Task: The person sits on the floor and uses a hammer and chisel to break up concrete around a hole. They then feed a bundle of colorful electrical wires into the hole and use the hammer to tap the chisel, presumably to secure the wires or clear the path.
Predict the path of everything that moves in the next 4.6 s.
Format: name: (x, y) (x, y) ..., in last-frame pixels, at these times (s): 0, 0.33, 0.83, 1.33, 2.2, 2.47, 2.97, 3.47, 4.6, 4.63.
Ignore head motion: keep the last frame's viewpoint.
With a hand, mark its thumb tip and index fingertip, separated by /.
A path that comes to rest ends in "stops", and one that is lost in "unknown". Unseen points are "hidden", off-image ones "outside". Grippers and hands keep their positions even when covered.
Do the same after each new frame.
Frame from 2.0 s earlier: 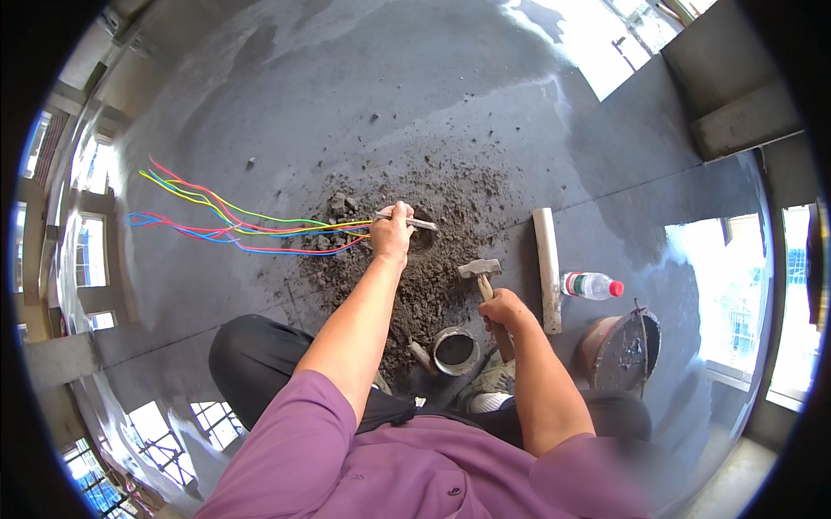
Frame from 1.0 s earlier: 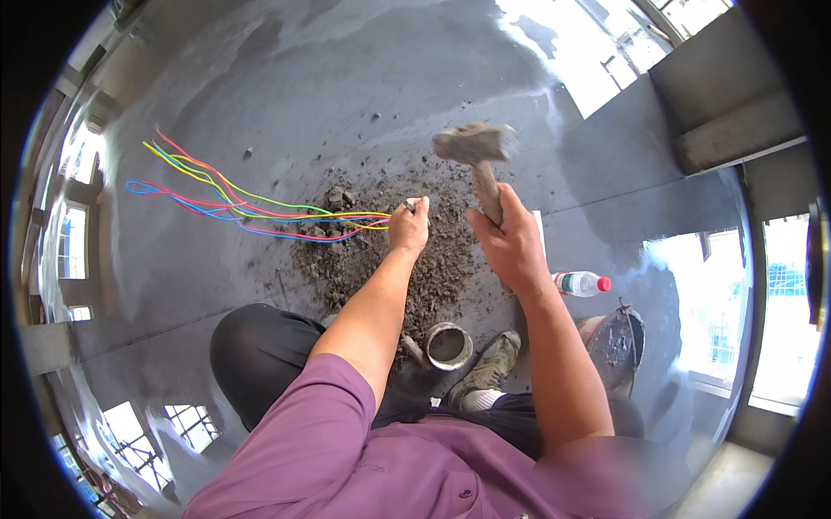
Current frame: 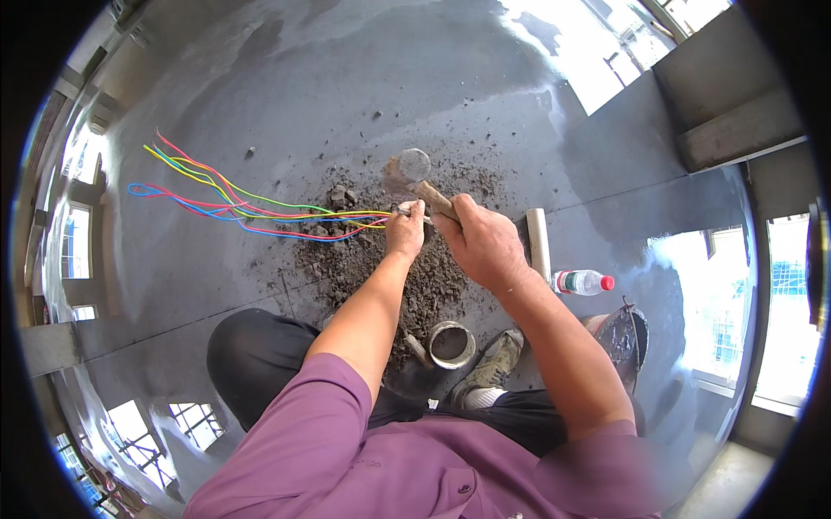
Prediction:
wooden-handled hammer: (421, 186) (418, 187) (421, 201) (439, 194) (478, 196) (479, 192) (436, 263) (424, 266) (427, 286) (426, 287)
metal chisel: (412, 214) (417, 210) (415, 215) (430, 213) (405, 213) (411, 216) (425, 225) (417, 230) (406, 234) (406, 234)
left hand: (424, 204)/(424, 207) (430, 207)/(430, 210) (427, 207)/(425, 214) (438, 208)/(435, 215) (412, 198)/(407, 211) (419, 204)/(416, 213) (437, 225)/(432, 221) (431, 221)/(430, 216) (415, 225)/(413, 224) (413, 225)/(411, 224)
right hand: (442, 222)/(464, 221) (439, 218)/(462, 219) (438, 229)/(460, 230) (456, 223)/(477, 225) (485, 221)/(497, 234) (483, 219)/(496, 231) (454, 273)/(463, 265) (442, 278)/(451, 274) (444, 292)/(453, 284) (443, 293)/(451, 285)

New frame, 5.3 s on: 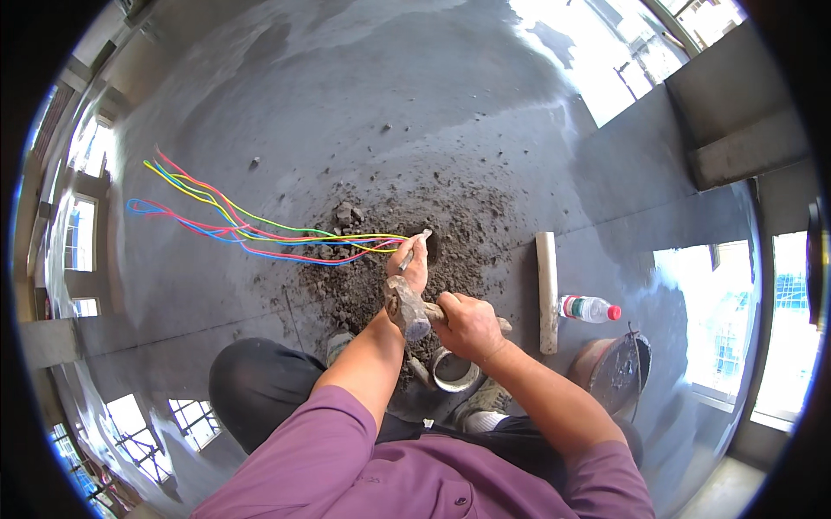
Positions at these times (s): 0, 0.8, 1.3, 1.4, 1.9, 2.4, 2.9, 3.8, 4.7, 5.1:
wooden-handled hammer: (421, 310) (445, 289) (473, 291) (465, 270) (474, 277) (501, 292) (483, 289) (470, 311) (476, 272) (486, 270)
metal chisel: (414, 249) (428, 249) (439, 250) (437, 242) (439, 257) (444, 252) (442, 251) (432, 255) stops
left hand: (421, 239)/(421, 237) (439, 242)/(435, 240) (441, 233)/(441, 240) (443, 233)/(443, 238) (445, 246)/(444, 248) (454, 242)/(448, 248) (451, 241)/(446, 248) (442, 246)/(439, 252) (438, 240)/(436, 248) (442, 237)/(437, 247)
right hand: (435, 319)/(445, 311) (461, 299)/(470, 297) (472, 294)/(482, 289) (478, 291)/(485, 285) (468, 296)/(480, 301) (488, 314)/(496, 316) (474, 308)/(483, 311) (464, 312)/(474, 313) (466, 293)/(480, 303) (475, 290)/(486, 300)

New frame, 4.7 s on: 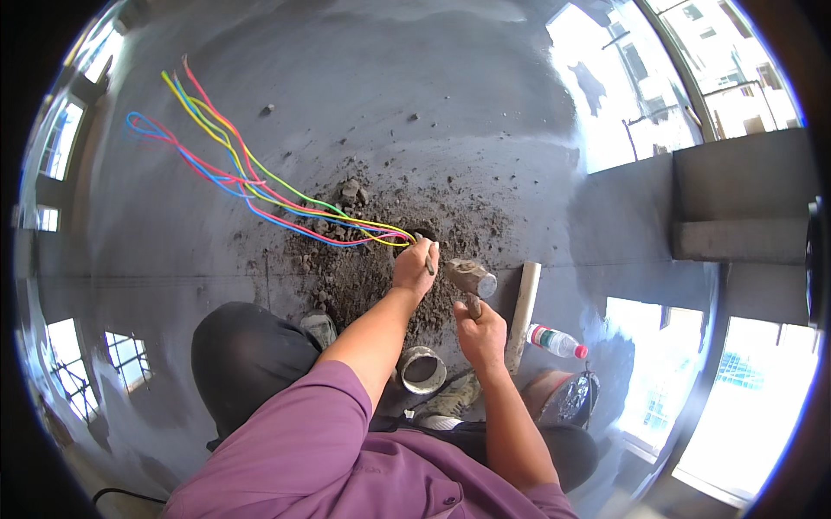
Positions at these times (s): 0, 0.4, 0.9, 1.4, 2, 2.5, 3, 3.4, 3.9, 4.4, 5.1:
wooden-handled hammer: (471, 287) (481, 287) (460, 301) (451, 311) (445, 311) (445, 308) (455, 284) (461, 279) (481, 285) (462, 304) (468, 303)
right hand: (458, 304)/(467, 316) (467, 303)/(473, 315) (449, 312)/(454, 309) (447, 321)/(452, 318) (442, 321)/(450, 319) (438, 323)/(454, 323) (445, 300)/(451, 300) (451, 293)/(454, 284) (460, 292)/(465, 281) (449, 301)/(453, 298) (452, 304)/(456, 298)

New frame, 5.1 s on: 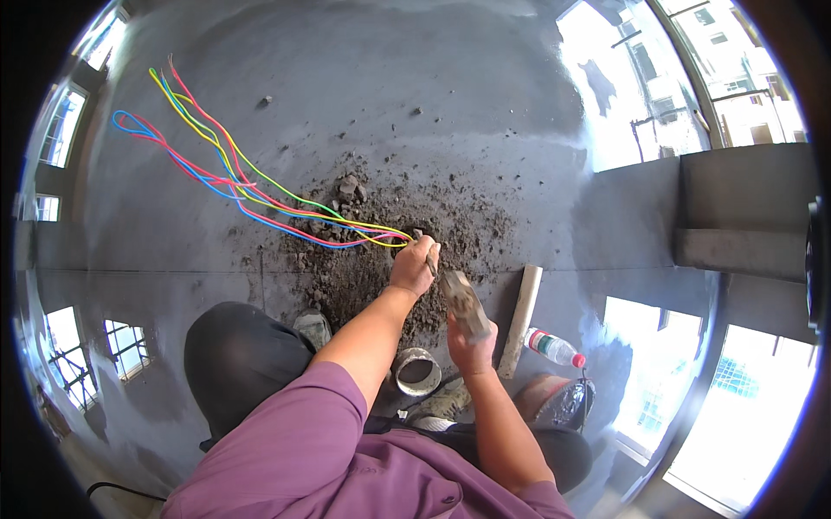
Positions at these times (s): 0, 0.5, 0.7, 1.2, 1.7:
wooden-handled hammer: (465, 309) (463, 291) (458, 288) (478, 285) (482, 287)
metal chisel: (427, 256) (427, 254) (426, 257) (404, 194) (408, 203)
left hand: (436, 248)/(429, 252) (437, 242)/(429, 247) (441, 245)/(430, 250) (421, 198)/(416, 210) (428, 210)/(401, 221)
right hand: (448, 309)/(453, 302) (451, 306)/(454, 312) (450, 310)/(455, 317) (468, 304)/(469, 313) (471, 308)/(471, 317)

